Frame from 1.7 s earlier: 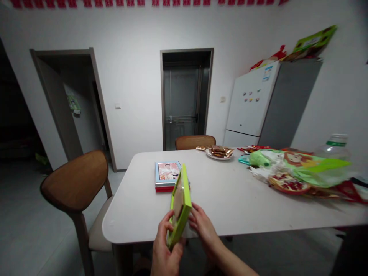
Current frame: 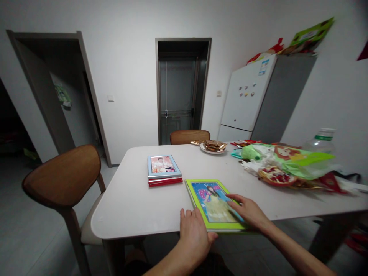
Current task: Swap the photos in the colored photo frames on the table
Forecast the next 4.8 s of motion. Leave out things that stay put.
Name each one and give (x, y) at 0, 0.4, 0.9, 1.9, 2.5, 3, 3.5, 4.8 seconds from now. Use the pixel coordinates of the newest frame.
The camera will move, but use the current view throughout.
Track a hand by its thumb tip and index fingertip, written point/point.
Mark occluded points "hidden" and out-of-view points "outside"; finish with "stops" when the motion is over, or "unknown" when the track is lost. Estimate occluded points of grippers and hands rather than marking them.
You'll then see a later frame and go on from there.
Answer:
green photo frame: (214, 204) (215, 193) stops
light blue photo frame: (163, 166) (163, 166) (161, 173) (169, 216) (164, 214) stops
brown backing board of the blue frame: hidden hidden hidden (164, 215) (158, 213) (159, 214) (158, 214) (154, 214)
left hand: (215, 234)/(203, 213) (187, 199)/(180, 189) (156, 182)/(157, 182) (183, 248)/(189, 232) (161, 253)/(163, 240) (160, 252)/(163, 228) stops
right hand: (228, 200)/(224, 196) (195, 181)/(193, 175) (160, 186)/(157, 184) (186, 207)/(182, 196) (172, 216)/(171, 211) (175, 200)/(174, 203) (160, 192)/(162, 193) (170, 235)/(159, 226)

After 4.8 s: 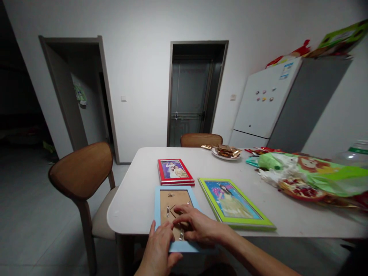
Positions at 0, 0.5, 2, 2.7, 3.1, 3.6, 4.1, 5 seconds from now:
light blue photo frame: (179, 215) (182, 214) (184, 215) (190, 214) (188, 210) (185, 215) stops
brown backing board of the blue frame: (178, 213) (178, 213) (140, 209) stops
pink portrait photo with cream paper backing: hidden hidden (181, 214) (185, 211) (173, 196) (156, 212) (153, 213) (181, 197)
left hand: (172, 253)/(177, 227) (171, 255)/(175, 233) (142, 215)/(140, 201) (179, 235)/(174, 215) (173, 218)/(175, 199) (146, 227)/(144, 217) (159, 240)/(161, 218) (169, 214)/(162, 201)
right hand: (185, 237)/(173, 227) (183, 229)/(177, 212) (197, 208)/(194, 196) (200, 203)/(196, 187) (193, 199)/(192, 183) (197, 209)/(194, 202) (174, 211)/(167, 198) (191, 191)/(185, 188)

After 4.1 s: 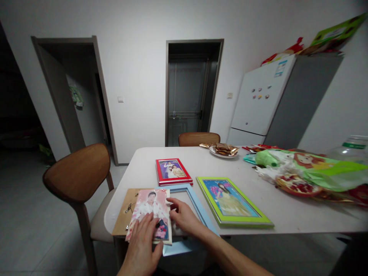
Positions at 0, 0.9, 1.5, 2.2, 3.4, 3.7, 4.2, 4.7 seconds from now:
brown backing board of the blue frame: (127, 210) (127, 210) (127, 210) (127, 210) (127, 210) (127, 210) (127, 210) (135, 219)
pink portrait photo with cream paper backing: (151, 215) (180, 198) (184, 212) (181, 214) (183, 214) (183, 217) (180, 214) (185, 215)
left hand: (158, 243)/(160, 219) (167, 216)/(160, 202) (175, 246)/(176, 225) (180, 245)/(182, 235) (180, 243)/(183, 240) (180, 242)/(182, 243) (187, 263)/(184, 237) (132, 239)/(132, 216)
right hand: (173, 212)/(166, 199) (190, 191)/(184, 189) (193, 200)/(186, 194) (190, 204)/(189, 200) (198, 217)/(197, 219) (196, 221)/(191, 209) (179, 215)/(177, 203) (156, 225)/(156, 211)

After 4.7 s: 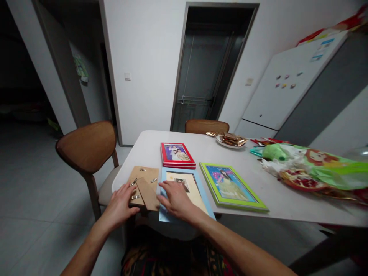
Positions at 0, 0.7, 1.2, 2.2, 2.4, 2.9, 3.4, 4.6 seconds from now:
brown backing board of the blue frame: (142, 188) (181, 189) (183, 192) (182, 192) (182, 193) (180, 190) (180, 189) (180, 195)
left hand: (136, 206)/(137, 187) (170, 206)/(173, 197) (178, 215)/(178, 205) (180, 227)/(177, 209) (180, 226)/(177, 209) (180, 226)/(178, 213) (179, 227)/(176, 214) (177, 227)/(176, 209)
right hand: (158, 197)/(159, 186) (195, 204)/(187, 193) (197, 210)/(189, 198) (193, 188)/(193, 190) (192, 190)/(193, 193) (174, 195)/(170, 194) (170, 198)/(167, 200) (174, 176)/(174, 177)

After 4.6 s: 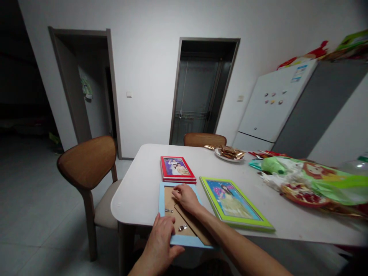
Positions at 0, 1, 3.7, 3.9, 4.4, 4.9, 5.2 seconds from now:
light blue photo frame: (184, 212) (183, 209) hidden (234, 197) stops
red frame with purple photo: (177, 167) (177, 167) (177, 167) (177, 167) (179, 178) (188, 183) (189, 207)
left hand: (181, 249)/(179, 228) (179, 244)/(180, 224) (212, 208)/(203, 193) (190, 196)/(183, 187) (171, 183)/(170, 185) (194, 206)/(186, 184) (206, 245)/(211, 216)
right hand: (176, 192)/(176, 192) (187, 244)/(180, 232) unknown

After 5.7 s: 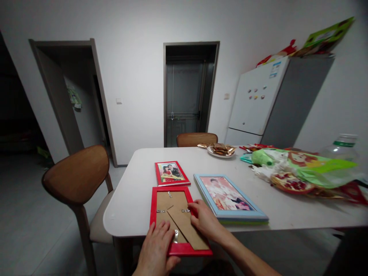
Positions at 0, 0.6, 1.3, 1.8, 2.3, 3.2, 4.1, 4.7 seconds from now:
left hand: (175, 262)/(176, 232) (174, 259)/(176, 240) (171, 260)/(173, 240) (170, 259)/(172, 244) (172, 256)/(172, 247) stops
right hand: (194, 214)/(186, 207) (187, 205)/(185, 207) (169, 221)/(164, 217) (180, 238)/(170, 228) (163, 214)/(160, 213) (158, 207)/(158, 209) (168, 199)/(168, 200) (174, 219)/(173, 213)

